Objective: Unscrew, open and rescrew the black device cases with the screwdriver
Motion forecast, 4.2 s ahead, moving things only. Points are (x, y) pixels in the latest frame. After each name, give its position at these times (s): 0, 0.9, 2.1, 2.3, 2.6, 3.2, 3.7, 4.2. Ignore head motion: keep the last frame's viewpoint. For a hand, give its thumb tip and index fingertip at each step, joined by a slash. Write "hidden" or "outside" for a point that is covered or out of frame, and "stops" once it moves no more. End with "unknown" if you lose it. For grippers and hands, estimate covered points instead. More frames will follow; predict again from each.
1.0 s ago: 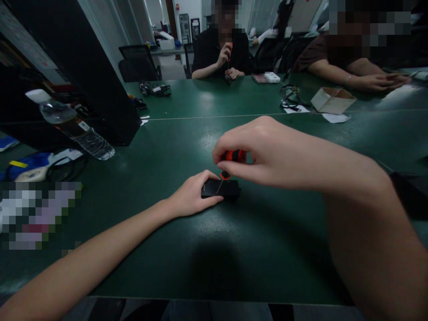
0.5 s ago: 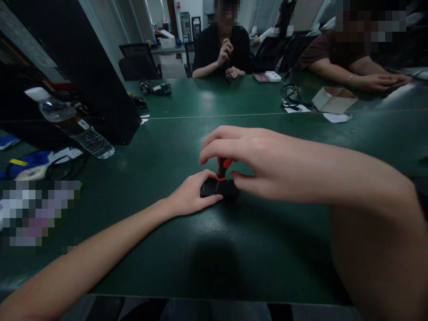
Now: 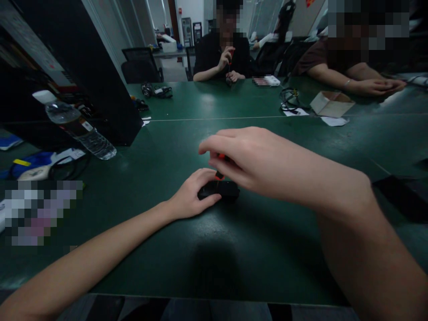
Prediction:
orange and black screwdriver: (220, 169) (217, 175) (222, 165) (222, 167) (244, 184) (259, 172) (260, 172) (260, 177)
left hand: (220, 195)/(222, 181) (218, 193)/(220, 192) (217, 192)/(220, 193) (223, 199)/(223, 183) (219, 199)/(221, 185) (212, 195)/(215, 181) stops
right hand: (217, 168)/(203, 164) (218, 176)/(210, 177) (204, 173)/(204, 167) (212, 172)/(211, 169) (253, 186)/(249, 196) (264, 176)/(256, 183) (262, 178)/(257, 183) (257, 180)/(258, 183)

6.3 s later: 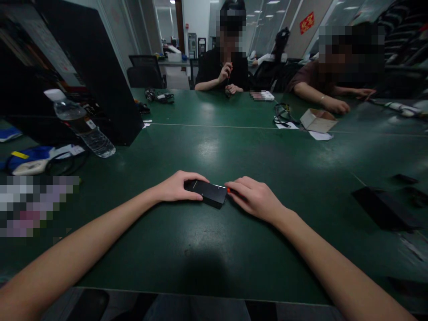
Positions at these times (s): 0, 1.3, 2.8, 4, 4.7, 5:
orange and black screwdriver: (229, 189) (223, 183) (222, 182) (221, 204) stops
black device case with green circuit board: (207, 194) (208, 194) (206, 194) (243, 175) (337, 169) (349, 174)
flat black case lid: (207, 189) (207, 190) (208, 174) (208, 175) (206, 183) (209, 184)
left hand: (203, 199)/(209, 184) (204, 200)/(211, 184) (202, 176)/(206, 181) (203, 174)/(207, 182) (204, 178)/(205, 182) (204, 184)/(208, 182)
right hand: (231, 193)/(225, 187) (229, 185)/(221, 183) (230, 188)/(221, 185) (245, 185)/(245, 161) (335, 170)/(337, 169) (303, 157)/(304, 153)

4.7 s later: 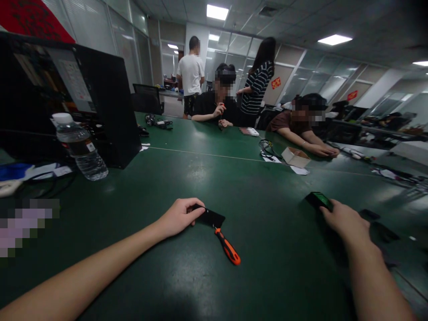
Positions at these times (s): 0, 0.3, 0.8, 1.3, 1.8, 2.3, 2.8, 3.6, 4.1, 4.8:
orange and black screwdriver: (224, 243) (224, 243) (224, 243) (224, 243) (224, 243) (224, 243) (226, 248) (225, 219) (241, 199) (242, 200)
black device case with green circuit board: (321, 203) (334, 211) (324, 211) stops
flat black case lid: (210, 217) (212, 217) (216, 216) (324, 201) (319, 201) (325, 204) (329, 208) stops
black device case with green circuit board: (365, 248) (365, 248) (365, 248) hidden hidden hidden (354, 238) (209, 242) (218, 237) (219, 239)
flat black case lid: (370, 243) (370, 243) (370, 243) hidden hidden hidden (355, 232) (209, 236) (218, 233) (218, 233)
left hand: (205, 210)/(205, 213) (205, 216)/(208, 214) (211, 219)/(213, 212) (208, 217)/(213, 216) (209, 218)/(214, 221) (209, 219)/(214, 223) (213, 243)/(224, 237) (213, 223)/(217, 217) (218, 249)/(226, 226) (222, 247)/(224, 226)
right hand: (320, 205)/(321, 204) (294, 192)/(293, 188) (227, 218)/(214, 209) (329, 201)/(335, 200) (322, 201)/(324, 200) (336, 201)/(336, 199) (343, 233)/(356, 242) (219, 221)/(218, 210) (230, 192)/(239, 198) (231, 192)/(240, 199)

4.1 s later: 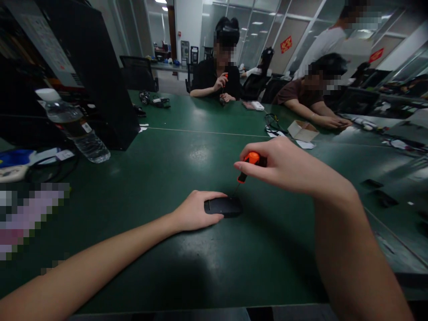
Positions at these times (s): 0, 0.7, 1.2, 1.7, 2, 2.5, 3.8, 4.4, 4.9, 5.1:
orange and black screwdriver: (246, 169) (248, 170) (248, 175) (250, 181) (242, 188) (235, 188) (237, 185) (250, 196) (274, 195) (274, 194)
black device case with green circuit board: (223, 208) (223, 209) (223, 209) (223, 208) (223, 208) (224, 209) (231, 211) (223, 208) stops
left hand: (223, 218)/(229, 198) (227, 215)/(227, 198) (226, 217)/(228, 198) (225, 218)/(226, 200) (225, 218)/(226, 199) (226, 218)/(228, 199) (222, 209)/(226, 212) (225, 216)/(229, 197) (225, 217)/(227, 201) (225, 217)/(227, 201)
right hand: (235, 164)/(243, 170) (236, 163)/(244, 171) (248, 172)/(239, 171) (251, 179)/(240, 182) (245, 184)/(236, 189) (231, 186)/(229, 192) (221, 191)/(229, 187) (245, 201)/(253, 203) (265, 195)/(276, 201) (266, 198)/(279, 203)

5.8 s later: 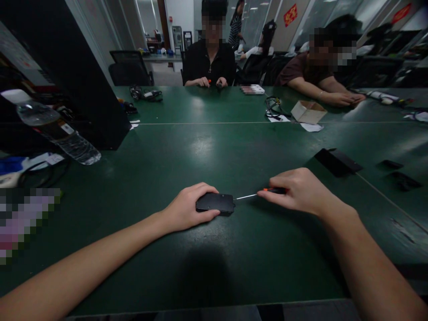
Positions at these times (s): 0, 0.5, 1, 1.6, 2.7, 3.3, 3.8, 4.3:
orange and black screwdriver: (265, 192) (250, 193) (237, 194) (234, 193) (226, 187) (217, 187) stops
black device case with green circuit board: (215, 205) (217, 206) (216, 206) (216, 206) (213, 205) (210, 205) (225, 218) hidden
flat black case lid: (215, 202) (216, 202) (215, 202) (214, 201) (188, 171) (185, 175) (191, 173) (203, 186)
left hand: (219, 213)/(219, 196) (221, 214)/(221, 198) (220, 214)/(220, 198) (219, 216)/(221, 187) (186, 162)/(199, 171) (185, 166)/(191, 173) (190, 167)/(193, 173) (203, 180)/(202, 182)
right hand: (257, 193)/(274, 197) (241, 196)/(252, 200) (237, 201)/(232, 194) (238, 198)/(224, 189) (230, 193)/(222, 184) (225, 207)/(216, 188) (234, 227)/(223, 204) unknown

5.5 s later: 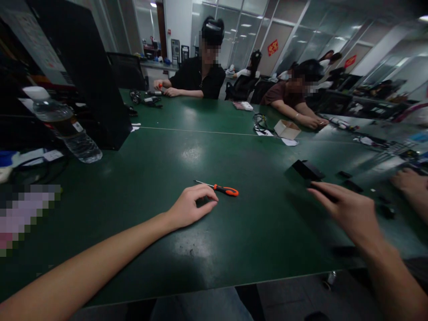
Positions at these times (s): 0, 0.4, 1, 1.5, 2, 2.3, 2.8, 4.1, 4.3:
orange and black screwdriver: (219, 188) (219, 188) (219, 188) (219, 188) (219, 188) (219, 188) (218, 206) (226, 161) (226, 161)
black device case with green circuit board: (308, 171) (308, 171) (308, 171) (308, 171) (307, 172) (257, 161) (197, 188) (210, 194) (210, 194)
flat black case lid: (312, 168) (312, 168) (312, 168) (312, 168) (310, 168) (257, 158) (197, 184) (210, 190) (210, 190)
flat black case lid: (314, 186) (331, 186) (333, 187) (340, 197) stops
left hand: (216, 203)/(218, 204) (212, 199)/(218, 197) (212, 199)/(218, 200) (212, 198)/(218, 200) (204, 187)/(209, 187) (198, 180)/(202, 173) (204, 185)/(202, 178) (213, 198)/(211, 186) (213, 198)/(212, 186)
right hand: (310, 193)/(309, 186) (332, 192)/(330, 188) (340, 191)/(339, 193) (322, 179)/(329, 187) (312, 173)/(321, 175) (260, 167)/(262, 164) (219, 210)/(215, 195) (220, 158)/(222, 159) (221, 157)/(222, 158)

